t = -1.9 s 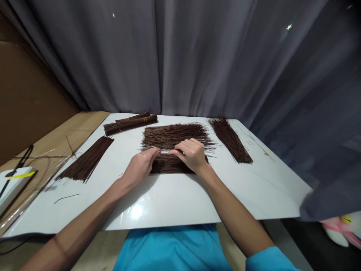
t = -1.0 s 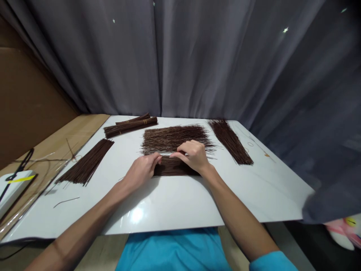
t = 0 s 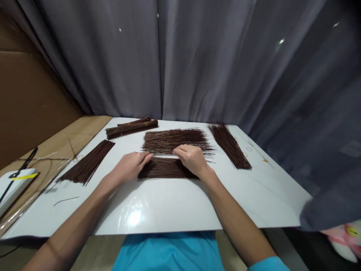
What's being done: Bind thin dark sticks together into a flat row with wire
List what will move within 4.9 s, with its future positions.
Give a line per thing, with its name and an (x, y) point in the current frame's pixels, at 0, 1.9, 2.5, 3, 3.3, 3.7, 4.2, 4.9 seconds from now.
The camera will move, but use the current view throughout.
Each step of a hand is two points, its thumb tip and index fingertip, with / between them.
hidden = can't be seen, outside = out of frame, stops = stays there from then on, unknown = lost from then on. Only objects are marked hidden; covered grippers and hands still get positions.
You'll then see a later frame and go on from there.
thin dark stick: hidden hidden hidden (91, 157) (106, 153) (134, 144) (148, 154) (151, 156)
thin wire: hidden hidden hidden hidden hidden (173, 153) (171, 184) (173, 170)
left hand: (151, 155)/(147, 163) (110, 151)/(105, 152) (107, 151)/(102, 153) (104, 148)/(99, 152) unknown
right hand: (177, 153)/(174, 154) (177, 156)/(175, 161) (167, 157)/(166, 160) (169, 157)/(169, 160) (170, 156)/(167, 154) (169, 149)/(165, 148) (162, 160)/(160, 157) (160, 156)/(160, 155)

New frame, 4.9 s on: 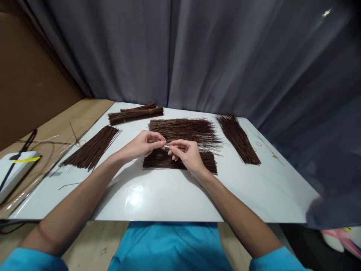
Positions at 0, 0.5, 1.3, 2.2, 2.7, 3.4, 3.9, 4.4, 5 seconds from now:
thin dark stick: (158, 145) (161, 146) (160, 146) (159, 144) (159, 145) (166, 165) (161, 146) (163, 155) (161, 147)
thin wire: (182, 162) (185, 173) (185, 174) (178, 161) (176, 157) hidden hidden hidden hidden
left hand: (168, 142)/(166, 146) (170, 143)/(168, 146) (169, 143)/(167, 146) (164, 144)/(166, 148) (165, 142)/(165, 147) (173, 166)/(166, 173) (164, 147)/(167, 151) (170, 157)/(171, 160) (165, 149)/(168, 153)
right hand: (169, 146)/(168, 145) (169, 146)/(169, 146) (169, 147)/(169, 147) (167, 148)/(167, 152) (170, 148)/(166, 151) (172, 158)/(173, 163) (171, 149)/(168, 153) (172, 150)/(172, 156) (175, 149)/(174, 151)

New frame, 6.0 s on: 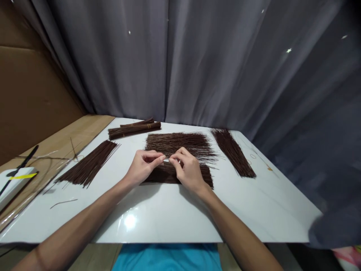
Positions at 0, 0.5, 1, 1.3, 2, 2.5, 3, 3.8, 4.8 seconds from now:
thin dark stick: (165, 158) (167, 157) (167, 160) (168, 160) (170, 160) (171, 161) (171, 163) (170, 165) (170, 162)
left hand: (166, 157)/(167, 161) (168, 158)/(170, 156) (164, 160)/(165, 168) (161, 163)/(167, 166) (154, 169)/(165, 167) (164, 166)/(168, 168) (170, 162)/(162, 175) (169, 164)/(157, 175) (167, 163)/(166, 168)
right hand: (172, 158)/(169, 161) (171, 159)/(170, 159) (172, 161)/(174, 165) (170, 163)/(175, 165) (173, 164)/(181, 164) (173, 165)/(180, 164) (169, 169)/(177, 170) (168, 168)/(177, 169) (172, 164)/(179, 163)

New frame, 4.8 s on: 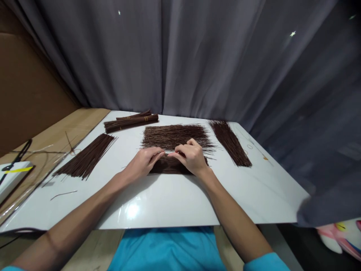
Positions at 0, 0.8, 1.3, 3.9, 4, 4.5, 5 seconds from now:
thin dark stick: hidden hidden hidden hidden (92, 147) (88, 138) (101, 136)
left hand: (164, 154)/(164, 159) (162, 155)/(160, 164) (161, 156)/(159, 163) (103, 141)/(100, 144) (101, 139)/(98, 142) (93, 132)/(89, 136) (109, 130)/(106, 133)
right hand: (170, 155)/(176, 154) (173, 155)/(177, 154) (165, 157)/(163, 153) (176, 150)/(174, 154) (173, 151)/(172, 155) (171, 156)/(170, 158) (173, 152)/(171, 154)

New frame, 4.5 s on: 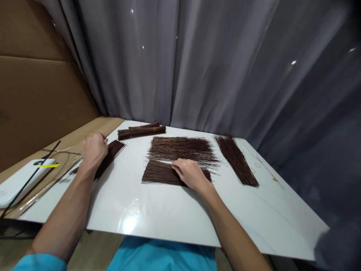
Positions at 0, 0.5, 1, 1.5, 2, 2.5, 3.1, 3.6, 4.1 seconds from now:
thin dark stick: (103, 143) (115, 142) (136, 152) (146, 157) (140, 165) (138, 160) (149, 162) (153, 164) (154, 164)
thin wire: hidden hidden hidden hidden (176, 165) (178, 162) (164, 172) (171, 204) (169, 204)
left hand: (109, 138)/(105, 141) (122, 137)/(119, 139) (147, 147)/(143, 153) (156, 154)/(158, 158) (150, 165)/(149, 171) (149, 155)/(148, 159) (158, 158)/(157, 163) (160, 163)/(161, 165) (160, 163)/(158, 166)
right hand: (174, 166)/(174, 168) (177, 162)/(175, 164) (173, 159)/(171, 161) (168, 163)/(169, 167) (176, 164)/(174, 166) (177, 160)/(176, 164) (161, 169)/(160, 168) stops

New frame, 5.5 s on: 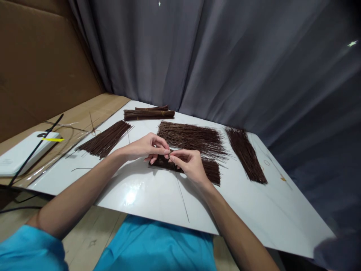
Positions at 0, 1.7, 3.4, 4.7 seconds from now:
thin dark stick: (165, 151) (168, 164) (171, 170) (177, 155)
left hand: (171, 153)/(169, 155) (169, 166)/(164, 171) (174, 174)/(174, 180) (177, 157)/(173, 161)
right hand: (170, 156)/(168, 156) (174, 158)/(175, 163) (184, 169)/(179, 176) (180, 161)/(177, 162)

